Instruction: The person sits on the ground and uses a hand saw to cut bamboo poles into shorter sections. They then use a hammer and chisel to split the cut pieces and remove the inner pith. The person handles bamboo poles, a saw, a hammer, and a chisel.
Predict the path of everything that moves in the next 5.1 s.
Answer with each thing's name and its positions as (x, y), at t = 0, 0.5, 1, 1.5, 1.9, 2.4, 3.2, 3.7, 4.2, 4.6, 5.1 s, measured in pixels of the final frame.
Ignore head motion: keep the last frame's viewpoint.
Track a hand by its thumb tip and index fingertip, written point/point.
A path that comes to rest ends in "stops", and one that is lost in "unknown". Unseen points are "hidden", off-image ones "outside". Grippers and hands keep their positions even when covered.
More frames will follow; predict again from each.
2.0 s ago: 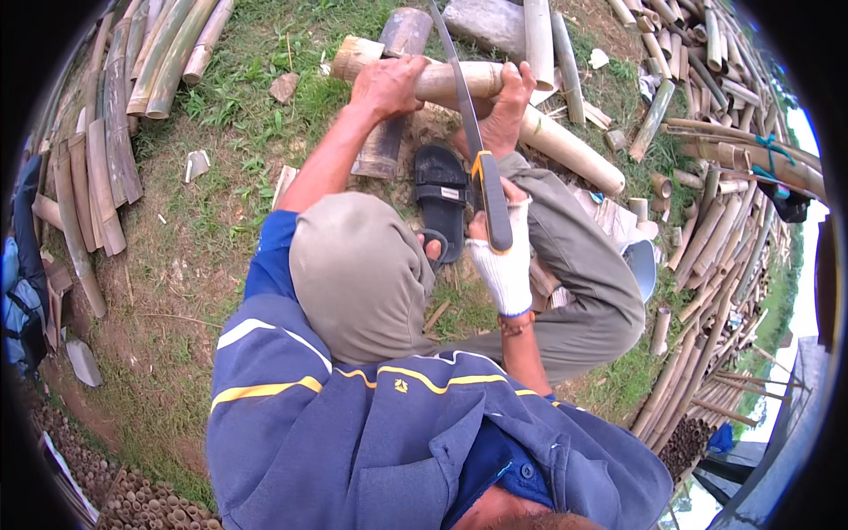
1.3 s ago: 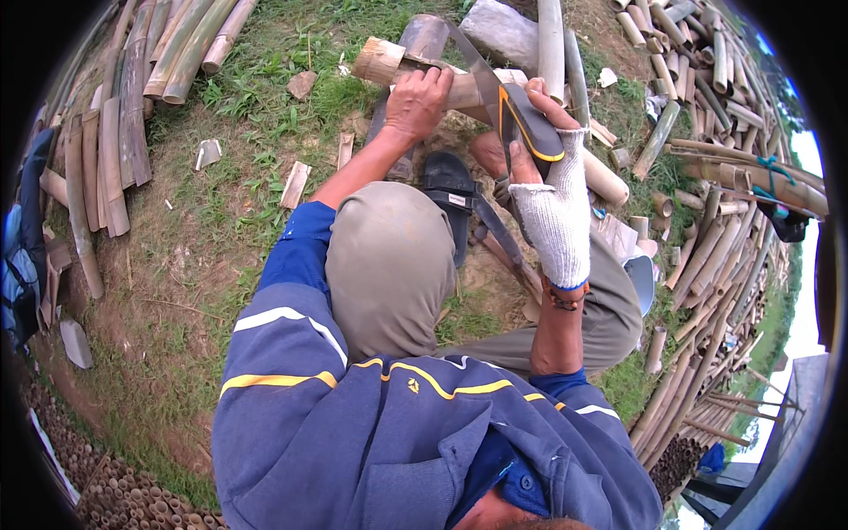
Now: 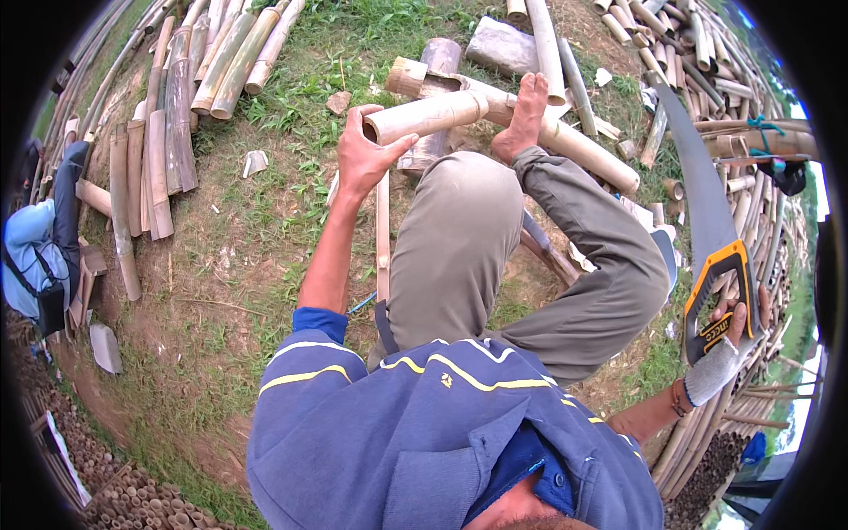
hand saw with black and orange handle: (710, 228) (657, 169) (599, 179) (600, 184) (656, 171) (578, 130) (518, 125) (505, 115) (516, 110) (516, 91) (521, 107)
short tan bamboo tube: (424, 117) (387, 147) (380, 142) (385, 137) (475, 82) (488, 92) (496, 94) (470, 86) stops
left hand: (417, 139)/(378, 110) (412, 153)/(357, 122) (399, 137)/(347, 116) (328, 118)/(319, 127) (441, 76)/(418, 75) (475, 103)/(456, 75) (469, 112)/(470, 85) (446, 100)/(454, 72) stops
right hand: (743, 303)/(754, 285) (659, 198)/(669, 181) (572, 227)/(568, 198) (566, 241)/(565, 210) (682, 202)/(695, 181) (614, 193)/(638, 173) (514, 184)/(537, 156) (505, 179)/(528, 148) (519, 174)/(539, 140) (515, 147)/(537, 118) (526, 158)/(545, 127)

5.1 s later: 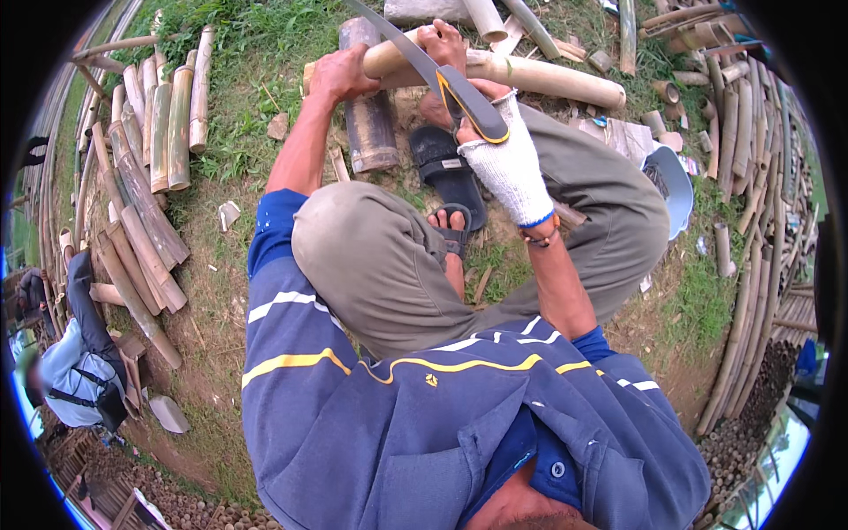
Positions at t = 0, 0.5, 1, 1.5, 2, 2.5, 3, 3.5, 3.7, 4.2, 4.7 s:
hand saw with black and orange handle: (432, 74) (430, 116) (430, 95) (434, 89) (438, 93) (438, 94) (439, 91) (439, 93) (422, 62) (397, 29) (409, 26)
left hand: (376, 83)/(366, 56) (382, 95)/(373, 68) (388, 83)/(375, 54) (387, 82)/(373, 58) (388, 85)/(373, 58) (386, 83)/(373, 59) (388, 83)/(375, 59) (387, 81)/(375, 57) (391, 79)/(380, 52) (392, 80)/(379, 53) (397, 77)/(384, 49)
right hand: (461, 130)/(469, 85) (445, 190)/(455, 144) (454, 161)/(459, 118) (463, 163)/(466, 116) (467, 153)/(469, 113) (469, 158)/(468, 116) (471, 160)/(473, 113) (476, 158)/(476, 117) (445, 117)/(451, 81) (414, 82)/(427, 52) (420, 73)/(438, 42)

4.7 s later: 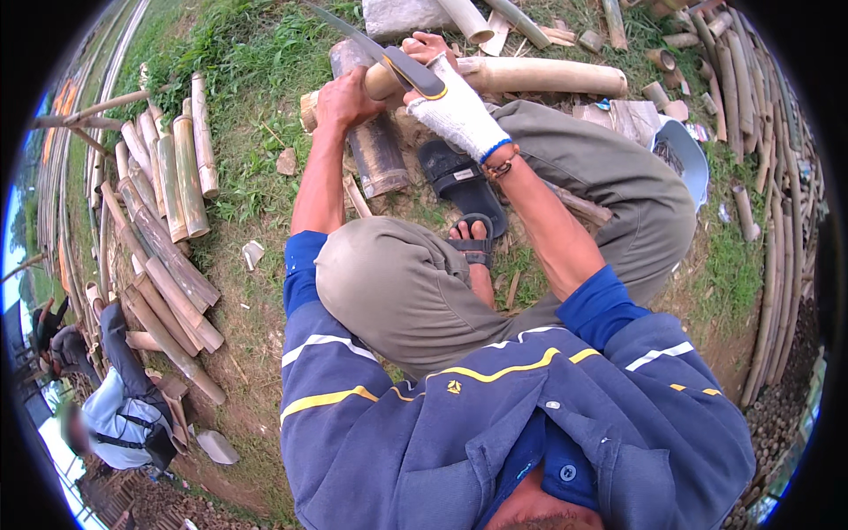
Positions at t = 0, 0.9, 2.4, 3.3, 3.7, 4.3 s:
hand saw with black and orange handle: (380, 53) (414, 94) (441, 126) (382, 82) (378, 71) (366, 46)
left hand: (385, 101)/(365, 76) (380, 112)/(358, 89) (374, 110)/(356, 88) (377, 113)/(359, 89) (388, 117)/(368, 94) (397, 108)/(374, 89)
right hand: (404, 96)/(413, 62) (448, 155)/(444, 116) (503, 222)/(500, 183) (416, 141)/(417, 103) (423, 120)/(418, 86) (389, 4)/outside

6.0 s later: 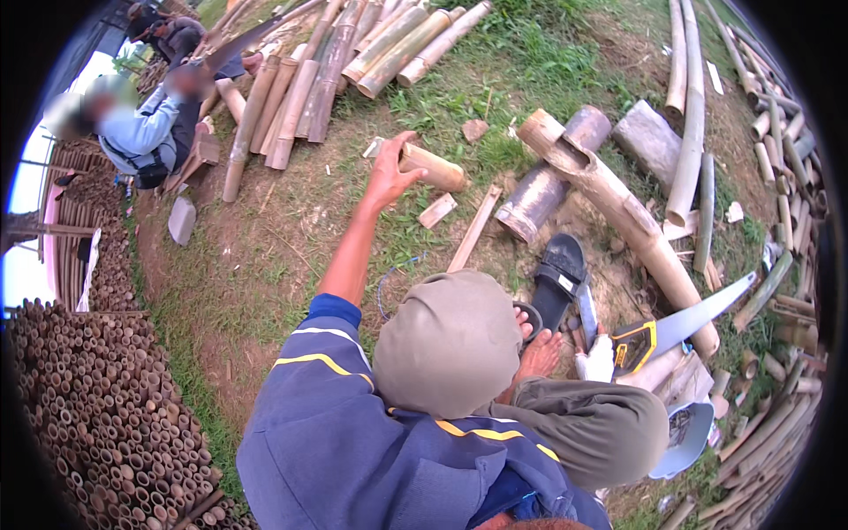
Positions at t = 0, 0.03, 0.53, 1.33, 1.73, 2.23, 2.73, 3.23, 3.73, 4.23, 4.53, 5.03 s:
short tan bamboo tube: (432, 167) (433, 163) (430, 155) (458, 149) (457, 152) (461, 153) (465, 155) (457, 155) (455, 180) (459, 156) (460, 157) (461, 148)
long dark machete blade with wooden handle: (587, 318) (589, 314) (621, 297) (458, 110) (446, 107) (451, 111) (448, 122) (444, 129) (423, 156) (446, 127) (456, 124) (464, 116)
left hand: (426, 174)/(417, 133) (427, 170)/(416, 128) (430, 156)/(406, 121) (459, 156)/(442, 124) (463, 162)/(451, 127) (460, 162)/(447, 131) (443, 163)/(441, 176) (432, 171)/(433, 190) (410, 217)/(408, 232) (426, 185)/(421, 199) (430, 179)/(422, 188) (434, 173)/(425, 177)
right hand: (580, 347)/(600, 323) (581, 349)/(601, 325) (655, 353)/(660, 331) (480, 188)/(485, 168) (465, 186)/(471, 166) (456, 192)/(465, 169) (429, 197)/(447, 169) (454, 171)/(465, 141) (432, 203)/(455, 172) (445, 176)/(474, 153) (445, 175)/(475, 153) (448, 169)/(478, 149)

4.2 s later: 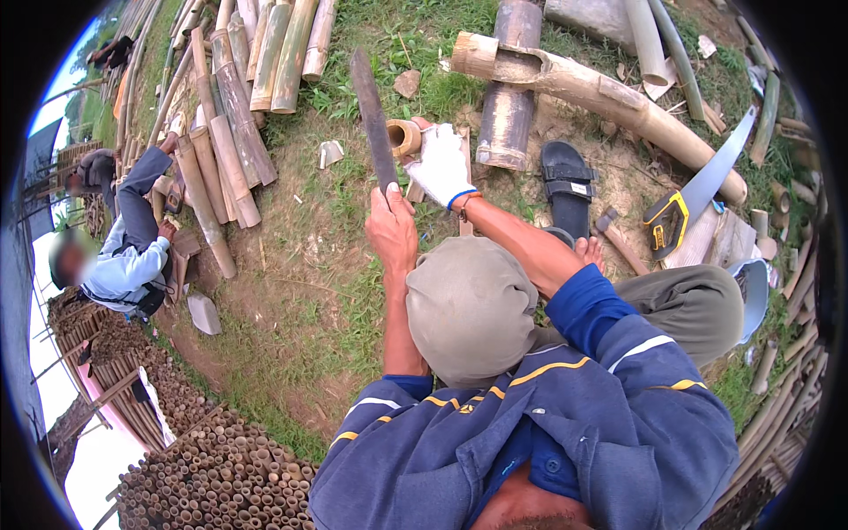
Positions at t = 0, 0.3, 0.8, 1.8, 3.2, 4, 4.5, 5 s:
short tan bamboo tube: (405, 138) (406, 138) (401, 130) (399, 135) (373, 183) stops
long dark machete blade with wooden handle: (375, 126) (384, 117) (387, 106) (398, 104) (386, 109) (381, 102) (379, 107) (386, 97)
hammer with wooden handle: (623, 246) (623, 246) (623, 246) (623, 246) (616, 228) (640, 178) (379, 227) (391, 195)
left hand: (393, 186)/(397, 198) (393, 178)/(392, 188) (394, 171)/(387, 178) (395, 166)/(385, 175) (393, 156)/(384, 164) (387, 152)/(378, 159) (386, 153)/(376, 160) (396, 151)/(385, 157)
right hand: (405, 158)/(418, 121) (405, 156)/(420, 119) (404, 150)/(420, 113) (410, 148)/(421, 108) (585, 224)/(594, 216) (605, 139)/(582, 110) (408, 119)/(403, 107) (426, 115)/(437, 98)

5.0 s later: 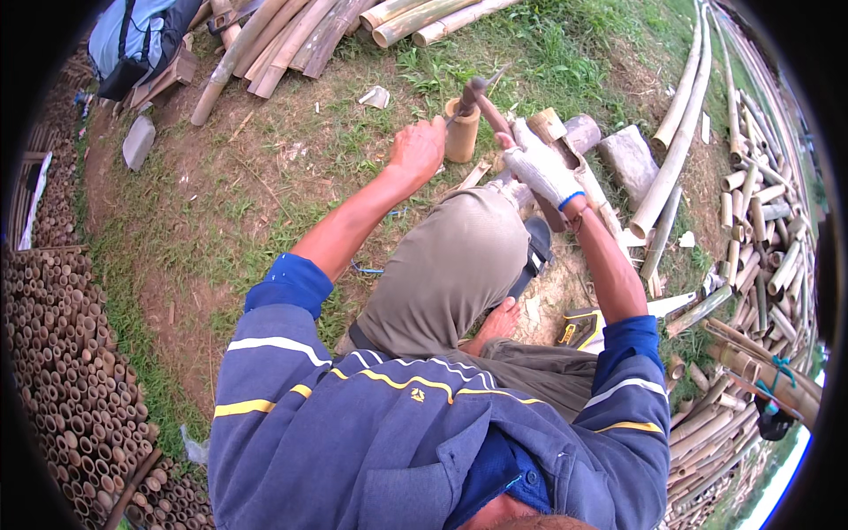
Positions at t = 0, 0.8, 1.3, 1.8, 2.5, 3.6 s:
long dark machete blade with wooden handle: (472, 98) (464, 102) (493, 102) (502, 101) (480, 100) (469, 113)
hammer with wooden handle: (510, 140) (532, 131) (505, 143) (685, 89) (677, 73) (688, 83)
left hand: (442, 135)/(429, 133) (439, 135)/(426, 135) (456, 142)/(443, 141) (475, 135)/(460, 133) (455, 133)/(440, 130) (422, 159)/(406, 157)
right hand: (512, 128)/(520, 126) (521, 118)/(529, 120) (506, 144)/(516, 134) (692, 71)/(678, 54) (617, 93)/(629, 74) (692, 92)/(689, 70)

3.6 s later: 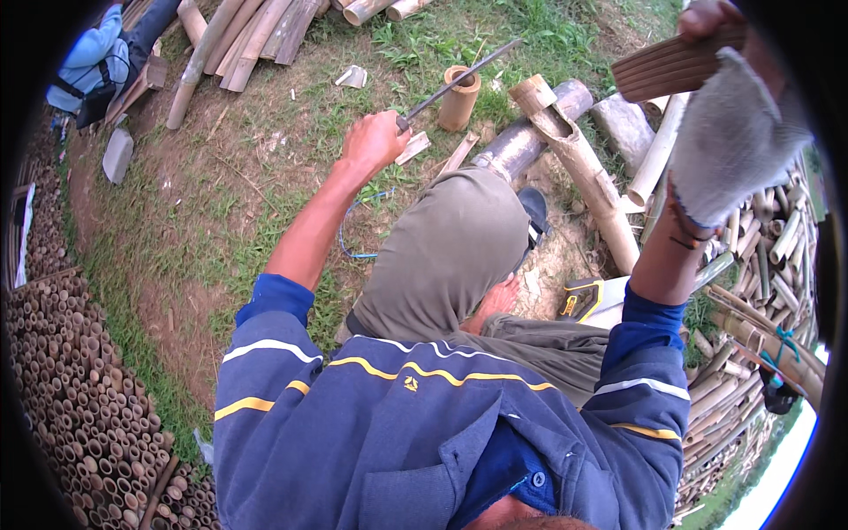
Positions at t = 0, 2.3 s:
hammer with wooden handle: (716, 56) (562, 77)
left hand: (410, 134)/(393, 133) (418, 155)/(407, 148)
right hand: (707, 63)/(701, 38) (552, 85)/(556, 88)

